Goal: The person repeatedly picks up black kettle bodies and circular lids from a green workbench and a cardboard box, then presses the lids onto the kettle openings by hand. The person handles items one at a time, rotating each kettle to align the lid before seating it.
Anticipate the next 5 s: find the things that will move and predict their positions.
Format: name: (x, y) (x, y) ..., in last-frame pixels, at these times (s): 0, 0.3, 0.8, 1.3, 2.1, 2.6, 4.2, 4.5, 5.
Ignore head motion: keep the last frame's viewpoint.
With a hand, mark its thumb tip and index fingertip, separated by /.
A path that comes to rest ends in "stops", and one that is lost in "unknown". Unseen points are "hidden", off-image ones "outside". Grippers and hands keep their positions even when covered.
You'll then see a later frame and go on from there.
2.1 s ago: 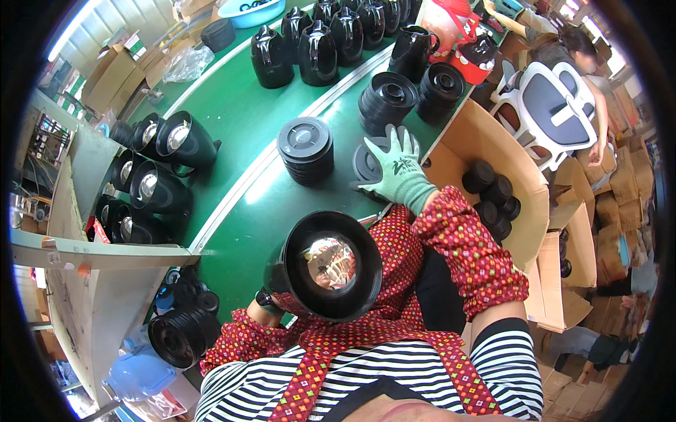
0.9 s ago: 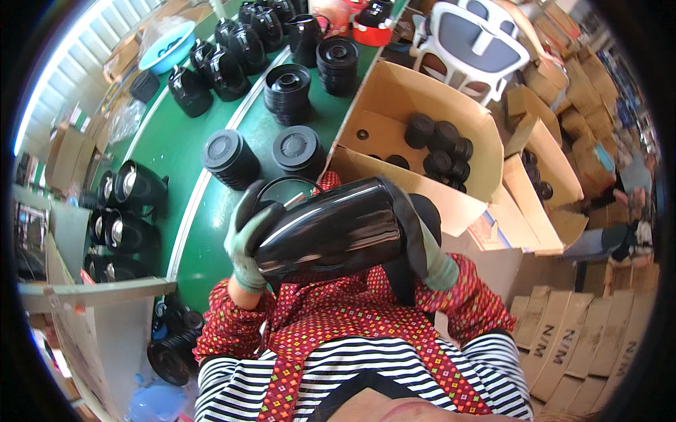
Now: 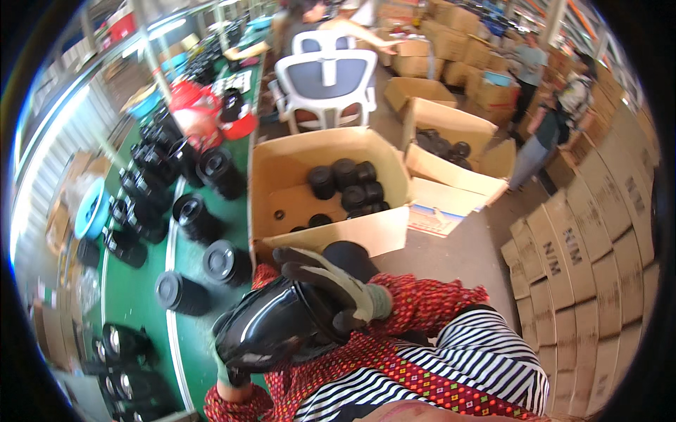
glossy black kettle body: (277, 322) (275, 327) (272, 330) (264, 341) (255, 326) (268, 311) (258, 282) stops
round black lid: (322, 304) (329, 295) (323, 296) (301, 317) hidden hidden (287, 308) stops
metal T-handle socket wrench: (227, 312) (227, 312) (227, 312) (227, 312) (227, 312) (227, 312) (282, 279) (286, 281) (287, 288)
left hand: (245, 338)/(225, 314) (219, 328)/(218, 312) (240, 330)/(224, 310) (252, 332)/(259, 303) (266, 352)/(229, 305) (292, 335)/(271, 308) (326, 279)/(325, 250) (340, 266)/(326, 229) (351, 273)/(336, 238)
right hand: (327, 304)/(287, 251) (321, 291)/(297, 261) (313, 299)/(287, 267) (326, 354)/(279, 306) (302, 330)/(260, 291) (309, 320)/(271, 286) (279, 279)/(265, 269) (276, 281)/(259, 271) (277, 298)/(256, 289)

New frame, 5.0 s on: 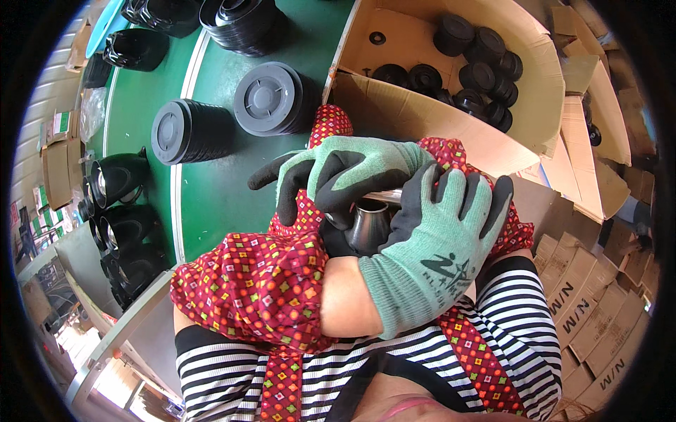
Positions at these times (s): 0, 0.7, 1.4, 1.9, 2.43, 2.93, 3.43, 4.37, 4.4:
glossy black kettle body: (340, 241) (340, 241) (340, 241) (340, 241) (368, 269) (355, 273) (231, 199) (383, 258) (383, 257)
round black lid: (342, 236) (342, 236) (342, 236) (342, 236) (368, 220) (368, 196) (288, 102) (387, 202) (387, 203)
metal T-handle socket wrench: (372, 209) (363, 187) (333, 208) (366, 190) (294, 148) (244, 213) (246, 207) (248, 199) (248, 199)
left hand: (472, 255)/(493, 193) (405, 243)/(399, 121) (340, 241)/(322, 162) (346, 218)/(363, 165) (267, 187)/(266, 150) (266, 240)/(231, 208) (265, 260)/(249, 224) (248, 229)/(234, 204) (248, 230)/(234, 205)
right hand: (346, 213)/(319, 192) (368, 226)/(353, 175) (329, 237)/(330, 179) (363, 223)/(388, 178) (389, 259)/(392, 185) (398, 220)/(401, 174) (350, 65)/(301, 66) (428, 184)/(405, 192) (424, 185)/(404, 191)

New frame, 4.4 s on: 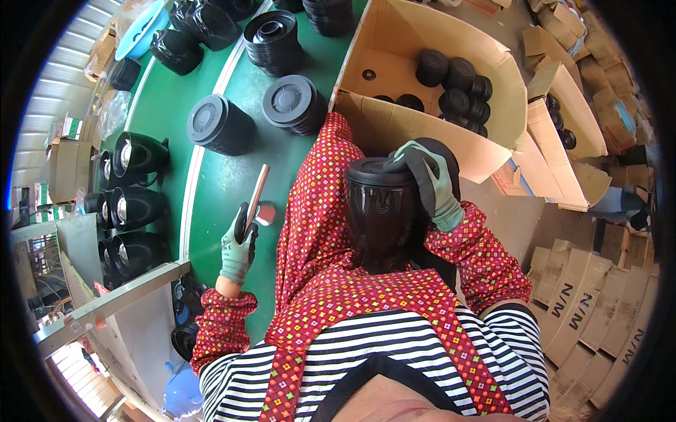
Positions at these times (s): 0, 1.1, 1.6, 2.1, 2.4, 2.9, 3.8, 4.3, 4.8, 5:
glossy black kettle body: (381, 216) (344, 177) (344, 177) (344, 177) (344, 177) (407, 183) (374, 170) (168, 46) (195, 52) (195, 50)
glossy black kettle body: (139, 156) (139, 156) (139, 156) (139, 156) (139, 156) (139, 156) (139, 156) (139, 156) (139, 156) (127, 145)
round black lid: (380, 170) (345, 171) (345, 171) (345, 171) (345, 171) (402, 167) (405, 112) hidden hidden hidden
metal T-handle socket wrench: (257, 200) (364, 143) (359, 137) (367, 171) (365, 165) (376, 130) (238, 205) stops
left hand: (255, 227)/(244, 204) (438, 184)/(449, 145) (438, 165)/(447, 124) (455, 215)/(449, 181) (425, 218)/(436, 195) (367, 160)/(373, 175) (298, 232)/(277, 184) (176, 90)/(180, 82) (195, 66)/(175, 72) (160, 120)/(133, 123)
right hand: (407, 154)/(393, 165) (352, 146)/(339, 145) (347, 151)/(333, 145) (338, 161)/(334, 165) (350, 158)/(342, 137) (380, 140)/(376, 123) (416, 120)/(407, 109) (340, 58)/(320, 57) (355, 98)/(344, 100) (354, 97)/(341, 99)

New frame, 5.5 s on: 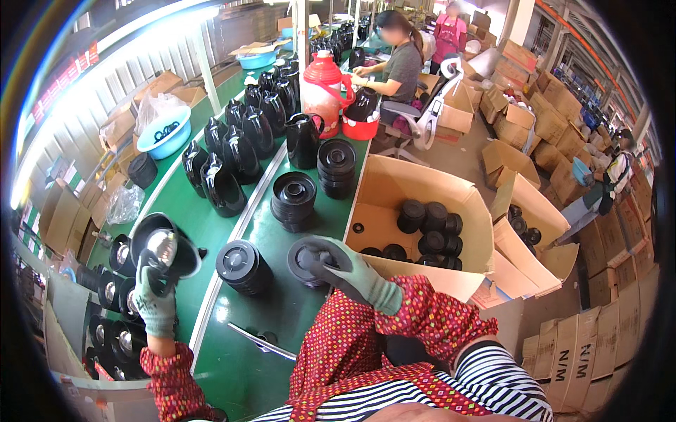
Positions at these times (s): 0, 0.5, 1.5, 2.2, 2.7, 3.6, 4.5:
glossy black kettle body: (165, 249) (338, 335) (277, 348) (324, 340) (343, 341) (344, 338) (357, 336)
round black lid: (311, 260) (313, 266) (306, 260) (369, 324) (400, 322) (402, 319) (419, 318)
left hand: (170, 282)/(159, 266) (290, 368)/(283, 335) (270, 346)/(259, 326) (313, 352)/(315, 333) (321, 343)/(329, 325) (291, 330)/(315, 328) (324, 353)/(302, 318)
right hand: (314, 268)/(312, 238) (351, 325)/(328, 303) (302, 282)/(291, 242) (379, 346)/(358, 289) (406, 339)/(387, 282) (403, 337)/(391, 284) (424, 317)/(391, 282)

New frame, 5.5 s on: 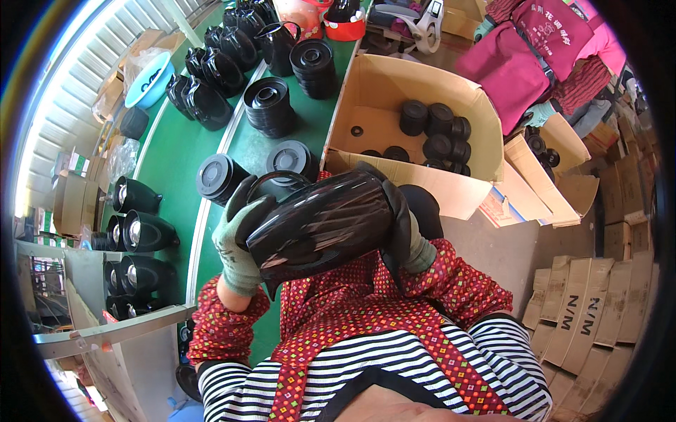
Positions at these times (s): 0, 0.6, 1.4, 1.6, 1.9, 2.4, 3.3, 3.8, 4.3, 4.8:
glossy black kettle body: (320, 225) (304, 259) (370, 213) (373, 216) (339, 230) (328, 240) (373, 261) (364, 242) stops
round black lid: (389, 211) (359, 258) hidden hidden hidden hidden (371, 224) (359, 217) stops
metal T-handle socket wrench: (236, 250) (236, 250) (236, 250) (236, 250) (236, 250) (236, 250) (251, 259) (295, 191) (353, 182) hidden
left hand: (281, 226)/(266, 199) (310, 255)/(318, 230) (361, 280)/(327, 213) (373, 274)/(358, 221) (344, 280)/(342, 239) (336, 280)/(335, 248) (236, 270)/(240, 234) (261, 222)/(274, 185) (331, 174)/(335, 144) (408, 229)/(415, 206)
right hand: (388, 188)/(360, 168) (370, 306)/(337, 234) (403, 188)/(373, 178) (413, 186)/(379, 178) (402, 212)/(404, 167) (359, 261)/(334, 243) (367, 233)/(378, 218) (361, 196)/(342, 166) (350, 193)/(347, 185) (358, 202)/(344, 192)

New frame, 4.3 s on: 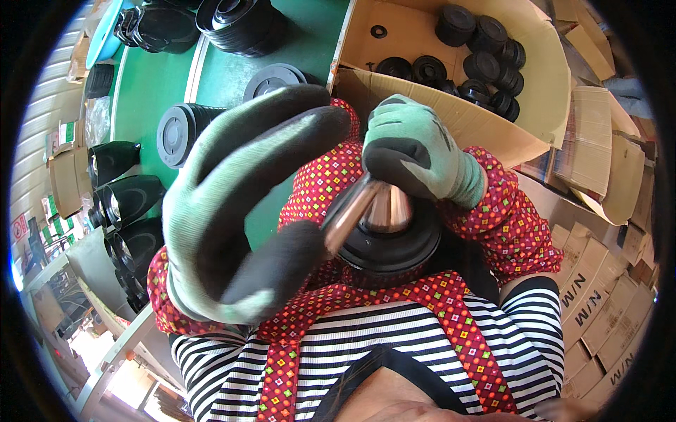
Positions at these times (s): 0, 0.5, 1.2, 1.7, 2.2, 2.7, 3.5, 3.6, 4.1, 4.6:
metal T-handle socket wrench: (372, 200) hidden hidden (393, 200) (422, 177) (384, 194) (373, 188) (370, 191) (373, 164) (259, 215)
left hand: (318, 274)/(334, 137) (448, 300)/(469, 256) (403, 224)/(397, 106) (371, 177)/(394, 104) (380, 228)/(400, 204) (475, 232)/(471, 195) (476, 274)/(499, 239) (474, 284)/(499, 248) (448, 262)/(496, 210) (260, 194)/(257, 167)
right hand: (368, 178)/(363, 157) (380, 200)/(358, 170) (382, 218)/(369, 166) (415, 200)/(402, 159) (345, 71)/(308, 105) (338, 111)/(307, 119) (341, 224)/(304, 178) (339, 220)/(308, 176) (356, 180)/(332, 146) (421, 216)/(397, 185)

